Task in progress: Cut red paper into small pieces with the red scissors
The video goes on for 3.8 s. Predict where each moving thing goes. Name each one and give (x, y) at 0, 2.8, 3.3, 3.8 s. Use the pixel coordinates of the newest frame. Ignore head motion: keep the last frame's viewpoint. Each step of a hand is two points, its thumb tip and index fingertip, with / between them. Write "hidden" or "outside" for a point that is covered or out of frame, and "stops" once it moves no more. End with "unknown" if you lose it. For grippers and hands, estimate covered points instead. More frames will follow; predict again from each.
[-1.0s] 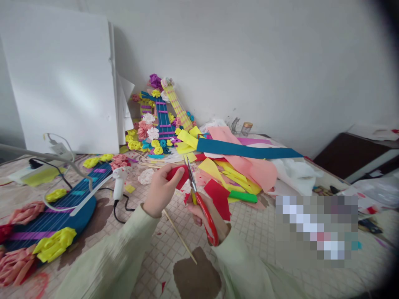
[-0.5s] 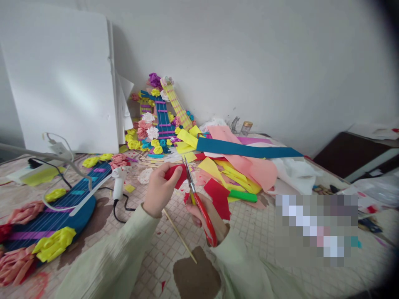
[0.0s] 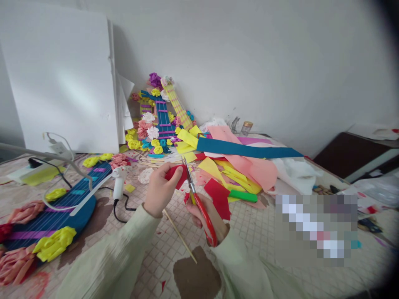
red-handled scissors: (196, 197) hidden hidden (204, 190)
left hand: (182, 169)/(181, 173) (180, 167)/(180, 172) (179, 165)/(178, 170) (188, 175)/(187, 175)

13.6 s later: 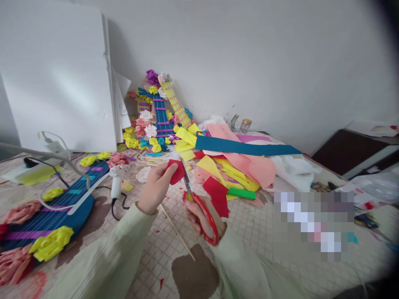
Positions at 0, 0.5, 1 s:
red-handled scissors: hidden (197, 192) (221, 181)
small red paper piece: (176, 171) (178, 172) (197, 185)
left hand: (178, 164)/(179, 174) (180, 165)/(182, 173) (196, 189)/(197, 189)

